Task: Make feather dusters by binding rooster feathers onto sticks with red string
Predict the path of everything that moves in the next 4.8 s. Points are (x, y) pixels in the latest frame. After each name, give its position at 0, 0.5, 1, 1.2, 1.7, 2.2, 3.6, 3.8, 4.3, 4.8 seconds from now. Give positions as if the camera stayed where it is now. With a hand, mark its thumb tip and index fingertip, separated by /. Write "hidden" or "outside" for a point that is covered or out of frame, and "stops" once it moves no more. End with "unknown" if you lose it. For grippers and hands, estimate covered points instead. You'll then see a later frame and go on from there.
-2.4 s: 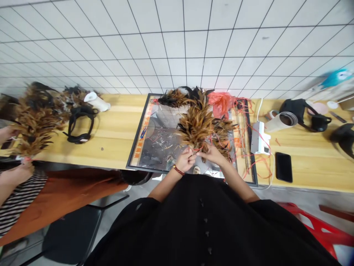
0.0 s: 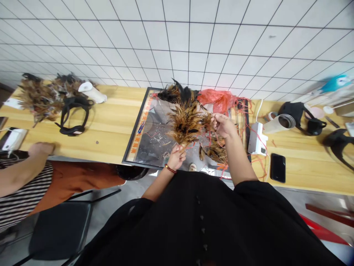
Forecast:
brown and black feather duster: (186, 118) (193, 118) (193, 120) (194, 122) (184, 114) (185, 121) (161, 122) (170, 116) (178, 120) (178, 117)
left hand: (185, 148)/(180, 150) (189, 149)/(182, 150) (185, 149)/(182, 149) (183, 150)/(181, 149) (185, 145)/(181, 147) (184, 143)/(183, 148) (176, 141)/(176, 144) (181, 140)/(180, 144) (181, 138)/(187, 143) (189, 146)/(187, 146)
right hand: (215, 115)/(214, 116) (201, 118)/(206, 108) (198, 117)/(201, 115) (200, 116)/(203, 114) (192, 142)/(192, 139) (190, 142)/(192, 146) (206, 149)/(204, 149) (200, 153)/(200, 156) (184, 141)/(185, 142) (188, 136)/(186, 135)

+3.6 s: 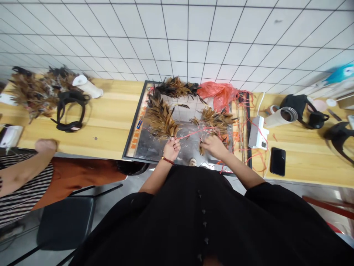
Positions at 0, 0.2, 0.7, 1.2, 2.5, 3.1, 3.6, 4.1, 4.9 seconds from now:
brown and black feather duster: (160, 116) (169, 110) (177, 114) (178, 111) (177, 109) (171, 104) (176, 99) (166, 105) (174, 119)
red binding string: (189, 135) (189, 136) hidden hidden (189, 138) (188, 137) (168, 134) (157, 133) hidden
left hand: (176, 136)/(176, 139) (181, 135)/(180, 139) (181, 132)/(187, 137) (189, 141)/(187, 141) (184, 138)/(185, 139) (177, 138)/(179, 139) (166, 131)/(163, 132) (163, 133)/(159, 130) (147, 121)/(143, 126)
right hand: (206, 143)/(204, 144) (200, 148)/(200, 150) (184, 135)/(185, 136) (188, 130)/(186, 130) (188, 136)/(189, 139) (192, 134)/(196, 138) (167, 134)/(169, 136) (155, 134)/(155, 137) (190, 126)/(191, 131)

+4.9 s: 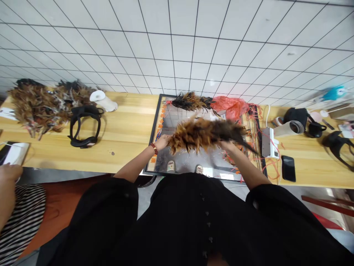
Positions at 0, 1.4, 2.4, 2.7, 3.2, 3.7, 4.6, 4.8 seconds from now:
brown and black feather duster: (202, 134) (193, 122) (155, 101) (178, 109) (176, 122) (177, 114) (190, 120) (182, 120)
red binding string: hidden (197, 148) (214, 146) (207, 157) (195, 149) (196, 146) (203, 148) (204, 149)
left hand: (176, 137)/(172, 142) (192, 144)/(192, 150) (165, 131)/(166, 137) (182, 138)/(182, 143) (188, 146)/(189, 144) (189, 141)/(189, 143) (200, 143)/(199, 148) (201, 146)/(200, 150)
right hand: (214, 140)/(214, 144) (201, 145)/(202, 151) (265, 157)/(266, 162) (233, 153)/(232, 150) (199, 147)/(199, 153) (200, 147)/(199, 151) (206, 145)/(206, 150) (206, 146)/(206, 151)

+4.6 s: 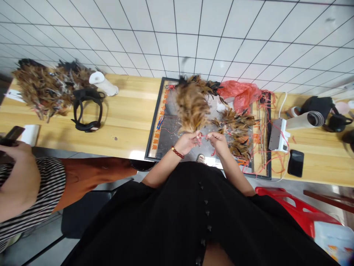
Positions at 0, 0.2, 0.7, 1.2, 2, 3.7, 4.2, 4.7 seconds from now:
brown and black feather duster: (192, 106) (183, 106) (184, 108) (212, 101) (192, 103) hidden (188, 109) (179, 104)
left hand: (201, 132)/(200, 137) (202, 135)/(200, 139) (199, 132)/(198, 138) (201, 140)/(197, 143) (196, 129)/(195, 135) unknown
right hand: (208, 134)/(208, 139) (207, 135)/(208, 140) (203, 136)/(205, 139) (202, 138)/(204, 140) (205, 137)/(205, 140) (200, 132)/(202, 137) (199, 136)/(200, 141) (195, 145)/(192, 143)

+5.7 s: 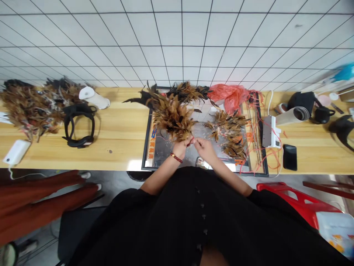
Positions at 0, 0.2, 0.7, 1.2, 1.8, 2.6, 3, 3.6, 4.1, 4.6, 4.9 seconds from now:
brown and black feather duster: (170, 115) (170, 115) (174, 123) (174, 117) (177, 115) (173, 110) (177, 105) (184, 111) (193, 109) (156, 84) (186, 107)
red binding string: (194, 140) (192, 140) (196, 148) (194, 142) (195, 139) (193, 137) (193, 137) (196, 140) (198, 144) (208, 149) (192, 146)
right hand: (195, 141)/(192, 144) (189, 151)/(186, 151) (204, 143)/(200, 143) (191, 148)/(191, 153) (194, 143)/(193, 147) (192, 144)/(190, 147) (196, 137)/(195, 141) (195, 139)/(197, 143) (202, 138)/(204, 143) (254, 176)/(257, 181) (196, 146)/(194, 148)

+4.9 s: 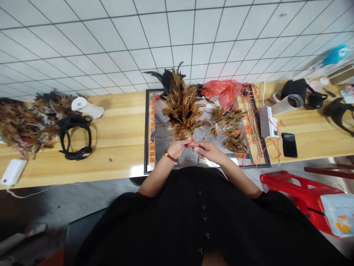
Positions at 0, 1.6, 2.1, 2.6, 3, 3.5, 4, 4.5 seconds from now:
brown and black feather duster: (181, 106) (162, 118) (159, 122) (160, 120) (161, 118) (166, 124) (165, 128) (175, 129)
red binding string: (192, 144) (186, 138) (185, 139) (182, 135) (185, 137) (188, 138) (183, 146) (181, 148)
left hand: (193, 138)/(189, 140) (183, 134)/(180, 135) (183, 135)/(180, 135) unknown
right hand: (196, 144)/(194, 146) (189, 133)/(189, 138) (186, 137)/(186, 141) (183, 142)/(184, 146) (186, 135)/(187, 139) (190, 138)/(192, 141) (184, 141)/(190, 144) (179, 144)/(184, 146)

